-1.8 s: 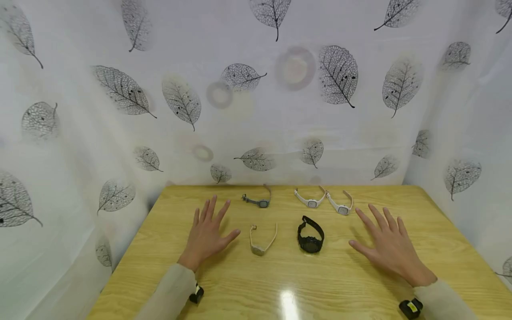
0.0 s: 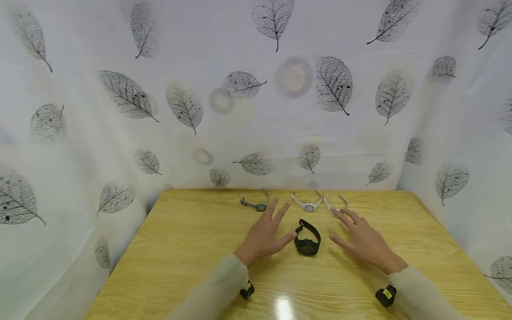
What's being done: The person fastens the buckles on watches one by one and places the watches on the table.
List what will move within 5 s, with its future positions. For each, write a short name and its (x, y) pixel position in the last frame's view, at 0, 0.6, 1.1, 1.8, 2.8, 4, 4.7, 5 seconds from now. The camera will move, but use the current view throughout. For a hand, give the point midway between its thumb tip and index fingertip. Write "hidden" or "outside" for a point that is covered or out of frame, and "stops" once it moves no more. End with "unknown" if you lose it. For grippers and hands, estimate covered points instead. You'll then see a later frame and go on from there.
black watch: (307, 244) (307, 244) (307, 244) (308, 244) (312, 233) (309, 237) stops
left hand: (292, 218) (299, 216) (296, 219) (300, 233) (303, 218) stops
right hand: (331, 223) (322, 223) (315, 228) (315, 232) (321, 215) (319, 218) (317, 225) (317, 226)

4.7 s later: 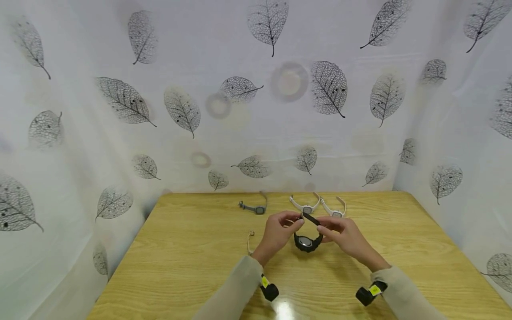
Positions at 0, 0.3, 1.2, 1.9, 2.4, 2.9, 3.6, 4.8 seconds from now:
black watch: (307, 240) (306, 240) (301, 241) (298, 241) (297, 241) (297, 242) (292, 242) (291, 242)
right hand: (316, 226) (315, 227) (312, 229) (310, 229) (309, 230) (310, 231) (304, 232) (301, 231)

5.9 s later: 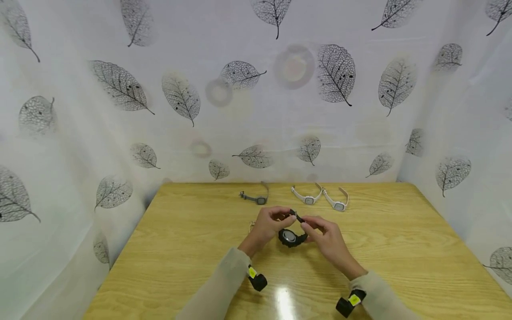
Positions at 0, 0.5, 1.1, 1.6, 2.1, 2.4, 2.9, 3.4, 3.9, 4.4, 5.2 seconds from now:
black watch: (290, 235) (290, 234) (290, 234) (291, 234) (293, 228) (294, 228) (295, 230) (294, 231) (294, 231) (297, 232) (301, 233)
left hand: (296, 216) (294, 213) (296, 219) (297, 222) (298, 221) (300, 221) (302, 223) (302, 223) (303, 219) (304, 220) (308, 221)
right hand: (301, 222) (303, 224) (299, 226) (300, 224) (304, 212) (298, 212) (295, 215) (295, 212) (304, 206) (313, 207) (317, 203)

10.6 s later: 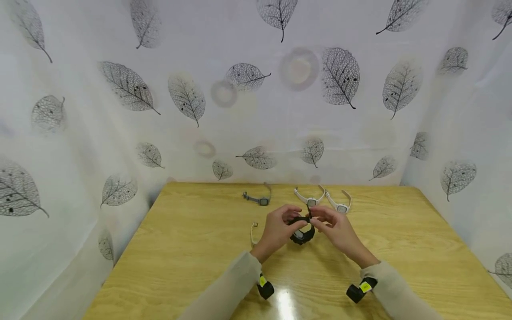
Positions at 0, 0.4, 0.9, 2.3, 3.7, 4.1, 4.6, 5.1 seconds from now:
left hand: (306, 217) (302, 217) (297, 219) (297, 224) (299, 225) (298, 224) (297, 218) (296, 223)
right hand: (310, 215) (312, 211) (311, 210) (301, 224) (301, 224) (304, 225) (311, 217) (311, 215)

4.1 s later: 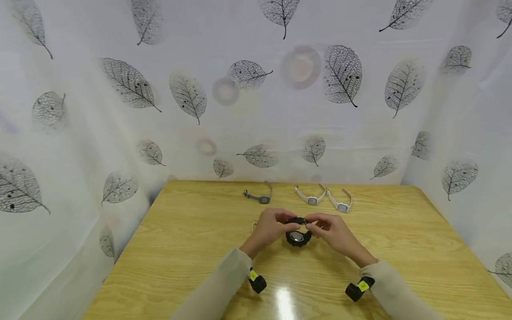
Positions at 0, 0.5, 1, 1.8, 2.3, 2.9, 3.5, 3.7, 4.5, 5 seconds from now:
black watch: (298, 235) (304, 229) (305, 228) (309, 222) (314, 223) (313, 226) stops
left hand: (299, 222) (298, 216) (297, 221) (301, 216) (308, 217) (307, 220) (307, 220) (307, 218) (285, 201) (268, 202)
right hand: (305, 223) (312, 215) (312, 213) (318, 217) (322, 217) (321, 221) (321, 221) (322, 219) (312, 210) (295, 220)

